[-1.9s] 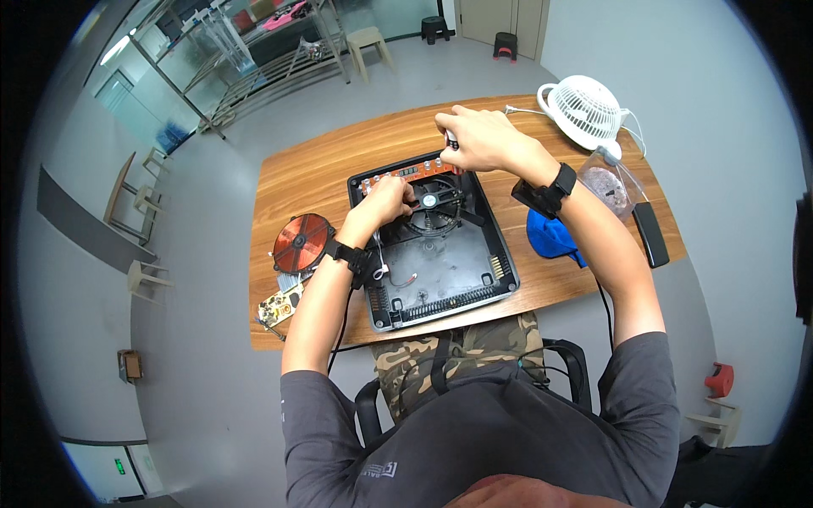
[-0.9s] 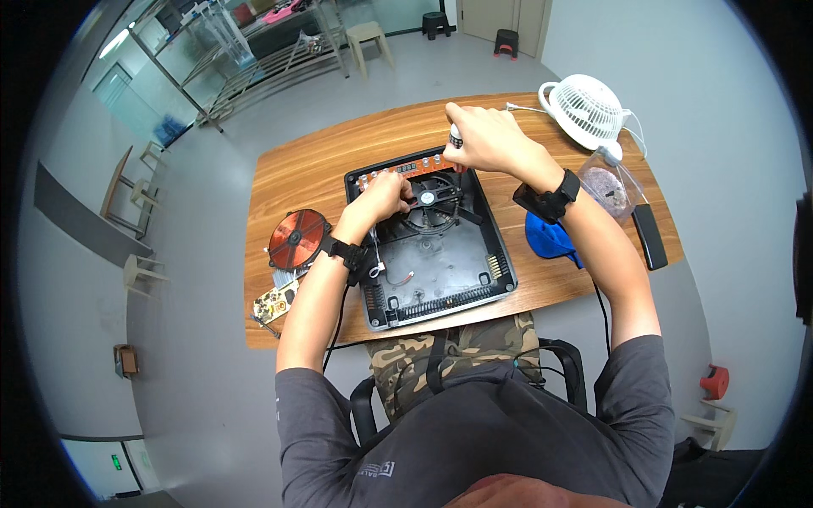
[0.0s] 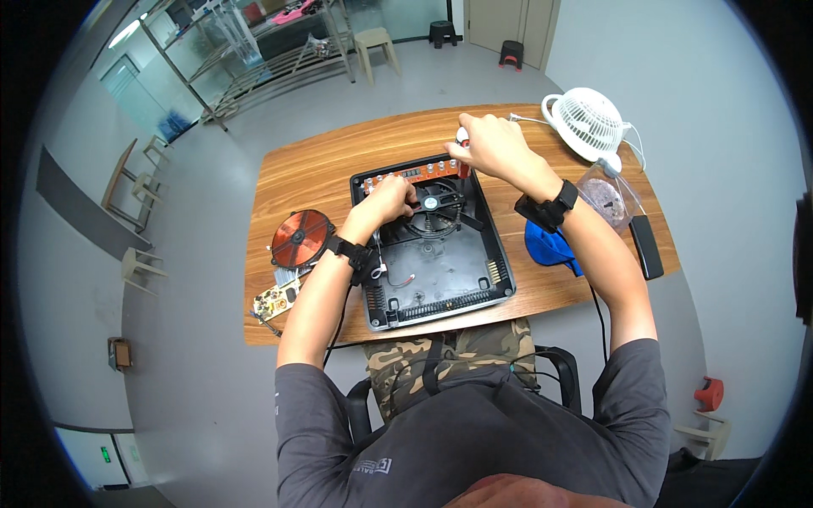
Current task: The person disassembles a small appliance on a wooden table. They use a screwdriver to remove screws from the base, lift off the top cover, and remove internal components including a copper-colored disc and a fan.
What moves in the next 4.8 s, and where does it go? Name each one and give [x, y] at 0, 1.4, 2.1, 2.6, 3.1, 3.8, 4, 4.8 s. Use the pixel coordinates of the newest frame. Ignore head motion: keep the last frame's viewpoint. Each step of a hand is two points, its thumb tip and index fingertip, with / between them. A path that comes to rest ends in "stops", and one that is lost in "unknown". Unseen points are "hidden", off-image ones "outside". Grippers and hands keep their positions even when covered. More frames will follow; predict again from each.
red and white handled screwdriver: [464, 157] [465, 159] [483, 157] [494, 156] [491, 155] [490, 155] [488, 159] [400, 180]
left hand: [408, 216]/[409, 201] [409, 214]/[411, 201] [453, 195]/[453, 189] [461, 190]/[460, 184] [467, 200]/[460, 186] [451, 182]/[440, 184] [371, 168]/[357, 176] [341, 182]/[340, 180]
right hand: [455, 151]/[469, 132] [458, 140]/[475, 131] [478, 134]/[498, 128] [489, 134]/[510, 130] [487, 131]/[506, 127] [492, 133]/[513, 130] [484, 134]/[505, 131] [384, 161]/[407, 147]

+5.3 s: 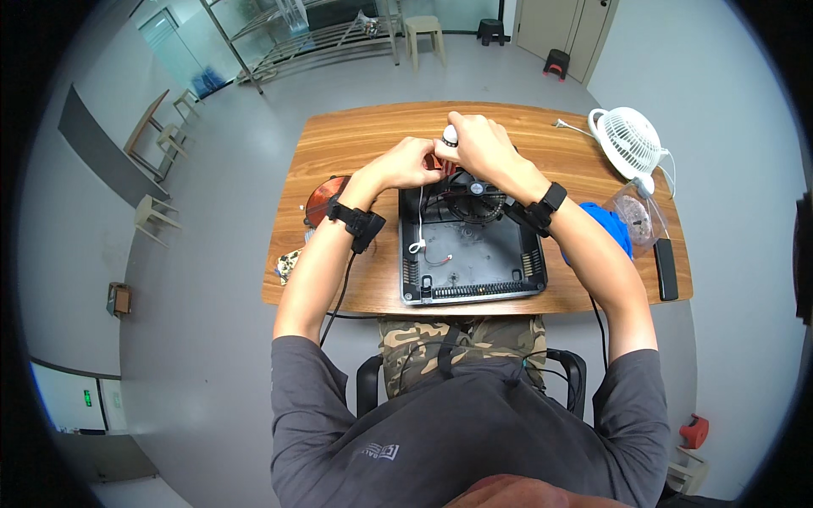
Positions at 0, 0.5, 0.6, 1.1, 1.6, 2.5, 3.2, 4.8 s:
right hand: [437, 144]/[459, 132] [439, 143]/[461, 131] [438, 144]/[460, 131] [435, 142]/[460, 128] [437, 135]/[454, 124] [442, 136]/[457, 122] [433, 146]/[446, 119] [437, 139]/[450, 132]

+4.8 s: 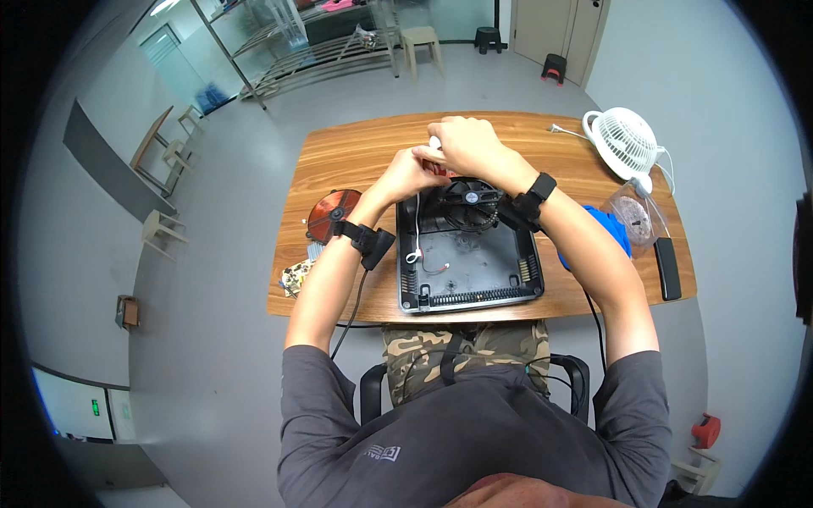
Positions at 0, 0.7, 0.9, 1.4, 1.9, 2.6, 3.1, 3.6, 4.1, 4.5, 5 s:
red and white handled screwdriver: [437, 165] [438, 159] [438, 159] [438, 158] [436, 158] [437, 168] [441, 157] [464, 149] [490, 156] [550, 171] [546, 210]
left hand: [447, 183]/[436, 172] [450, 174]/[438, 163] [450, 176]/[439, 165] [444, 179]/[439, 165] [442, 182]/[429, 174] [435, 200]/[434, 194] [438, 195]/[435, 188] [374, 199]/[372, 194] [379, 206]/[377, 197] [404, 182]/[401, 178] [456, 208]/[458, 194]
right hand: [428, 151]/[441, 143] [429, 153]/[445, 131] [431, 154]/[443, 129] [431, 155]/[447, 131] [425, 156]/[445, 132] [425, 154]/[445, 139] [432, 135]/[453, 129] [456, 127]/[474, 128] [482, 133]/[496, 136] [536, 146]/[554, 152] [534, 186]/[551, 189]

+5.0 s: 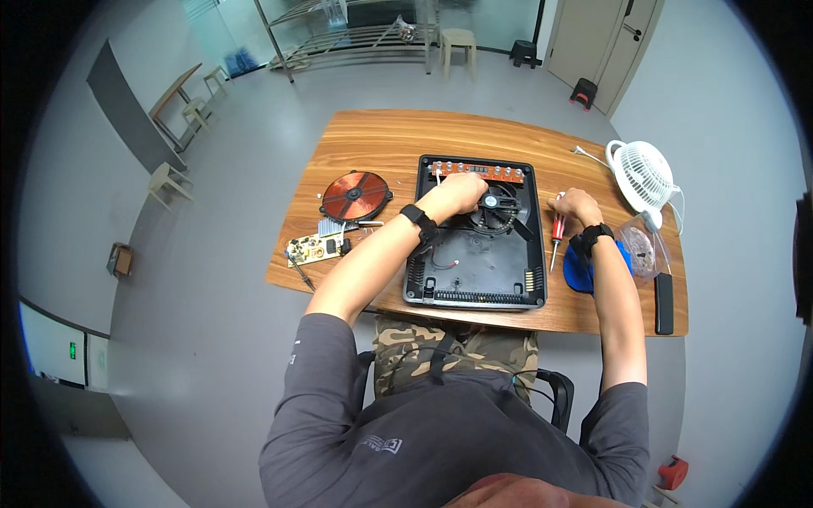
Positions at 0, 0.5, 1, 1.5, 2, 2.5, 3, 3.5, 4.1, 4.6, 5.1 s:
black cooling fan: [492, 202] [490, 202] [490, 202] [491, 195] [468, 159] [397, 140] [393, 155] stops
left hand: [472, 210]/[475, 196] [474, 208]/[476, 197] [475, 209]/[475, 197] [473, 202]/[476, 189] [447, 162]/[454, 147] [380, 148]/[387, 136] [380, 161]/[383, 155] [379, 160]/[384, 156] [465, 178]/[468, 161] [478, 183]/[480, 166] [477, 182]/[479, 168]
right hand: [550, 203]/[565, 208] [546, 211]/[558, 215] [546, 190]/[563, 194] [514, 205]/[518, 189] [495, 168]/[501, 151] [417, 152]/[427, 138] [411, 167]/[419, 155] [415, 159]/[424, 151] [562, 177]/[578, 179] [550, 196]/[568, 205] [536, 208]/[553, 216]

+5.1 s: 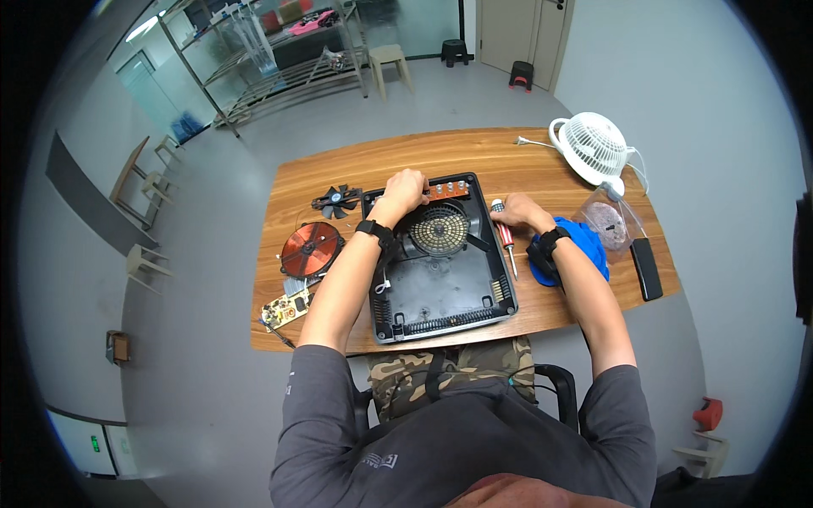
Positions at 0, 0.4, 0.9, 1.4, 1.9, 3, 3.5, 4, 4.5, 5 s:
red and white handled screwdriver: [504, 232] [499, 149] [471, 157] stops
right hand: [492, 212]/[511, 214] [493, 135]/[504, 132] [460, 145]/[476, 137] unknown

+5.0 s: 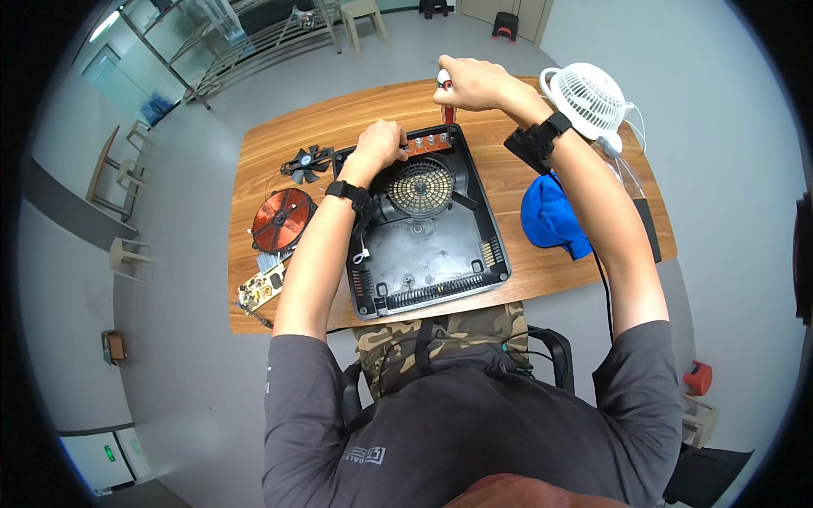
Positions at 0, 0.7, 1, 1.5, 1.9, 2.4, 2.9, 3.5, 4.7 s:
left hand: [402, 158]/[401, 144] [440, 130]/[436, 111] [459, 123]/[449, 113] [462, 125]/[449, 116] [461, 122]/[448, 111] [459, 122]/[447, 109] [461, 122]/[453, 114] [463, 123]/[448, 115] [458, 125]/[444, 117]
right hand: [435, 89]/[448, 77] [435, 95]/[447, 77] [435, 93]/[464, 86] [444, 97]/[446, 82] [441, 91]/[450, 75] [429, 89]/[458, 78] [441, 97]/[468, 73] [440, 93]/[456, 79] [435, 96]/[461, 75]

